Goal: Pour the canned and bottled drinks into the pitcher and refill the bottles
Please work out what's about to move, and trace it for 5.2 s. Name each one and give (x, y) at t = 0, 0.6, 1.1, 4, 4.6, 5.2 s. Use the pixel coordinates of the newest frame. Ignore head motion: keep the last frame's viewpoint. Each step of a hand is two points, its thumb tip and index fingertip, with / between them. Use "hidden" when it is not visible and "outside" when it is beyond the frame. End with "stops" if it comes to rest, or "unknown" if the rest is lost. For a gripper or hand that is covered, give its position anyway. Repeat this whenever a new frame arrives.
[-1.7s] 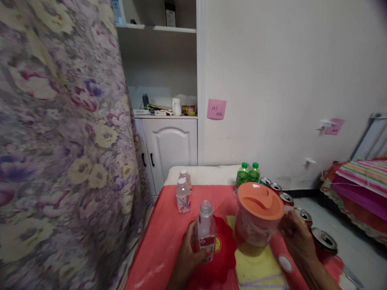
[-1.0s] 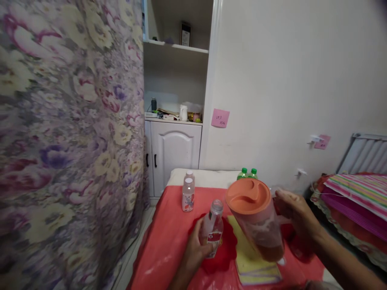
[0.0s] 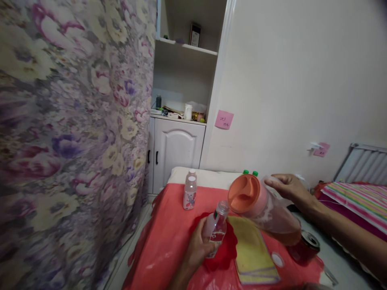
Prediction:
clear pitcher with orange lid: (264, 209) (264, 206) (264, 205) (270, 202) stops
right hand: (264, 179)/(280, 191) (261, 178)/(275, 189) (257, 178)/(272, 187) (262, 175)/(277, 182) stops

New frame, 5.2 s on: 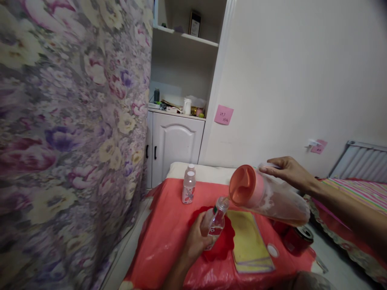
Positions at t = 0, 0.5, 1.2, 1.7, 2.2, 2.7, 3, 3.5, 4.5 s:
clear pitcher with orange lid: (268, 197) (266, 198) (269, 197) (267, 196) (264, 198) (261, 198) (251, 198) (252, 198) (266, 195)
clear bottle with red label: (216, 224) (216, 224) (216, 225) (216, 225) (216, 225) (215, 224) (212, 222) (208, 218) (210, 219)
right hand: (260, 171)/(273, 178) (259, 171)/(274, 178) (259, 171)/(276, 177) (257, 172)/(273, 177) (256, 172)/(272, 179) (256, 173)/(273, 178) (258, 172)/(271, 184) (267, 181)/(274, 197) (272, 212)/(268, 210)

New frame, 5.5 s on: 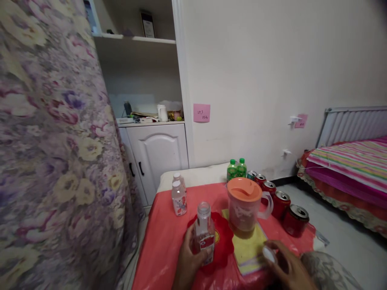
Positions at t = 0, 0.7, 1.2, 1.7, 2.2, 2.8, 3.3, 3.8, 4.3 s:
clear bottle with red label: (205, 235) (203, 243) (203, 246) (202, 248) (201, 246) stops
white bottle cap: hidden (217, 211) (208, 210) (207, 211) (207, 207) (207, 209) (206, 209) stops
left hand: (209, 247)/(198, 222) (210, 252)/(200, 223) (212, 255)/(204, 223) (213, 255)/(205, 223) (211, 254)/(204, 222) (211, 255)/(204, 223) (211, 254)/(203, 223) stops

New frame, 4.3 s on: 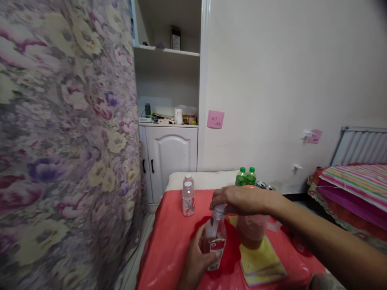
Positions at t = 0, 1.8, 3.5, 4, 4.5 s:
clear bottle with red label: (216, 240) (213, 214) (224, 175) stops
white bottle cap: (220, 207) (217, 189) (229, 169) stops
left hand: (220, 254)/(211, 223) (207, 232)/(194, 215) unknown
right hand: (225, 212)/(213, 216) (215, 199)/(210, 189) (229, 169)/(227, 164) (192, 193)/(185, 185) unknown

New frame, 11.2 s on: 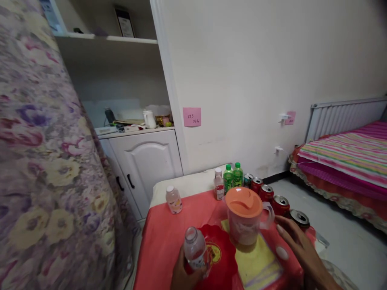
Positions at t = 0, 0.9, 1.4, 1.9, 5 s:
clear pitcher with orange lid: (244, 217) (241, 218) (238, 224) (235, 232) (232, 221)
clear bottle with colorful cartoon label: (196, 251) (203, 253) (203, 254) (202, 258) hidden
left hand: (203, 263)/(192, 242) (207, 265)/(198, 241) (206, 272)/(201, 243) (204, 280)/(199, 247) unknown
right hand: (278, 227)/(274, 218) (262, 204)/(267, 217) unknown

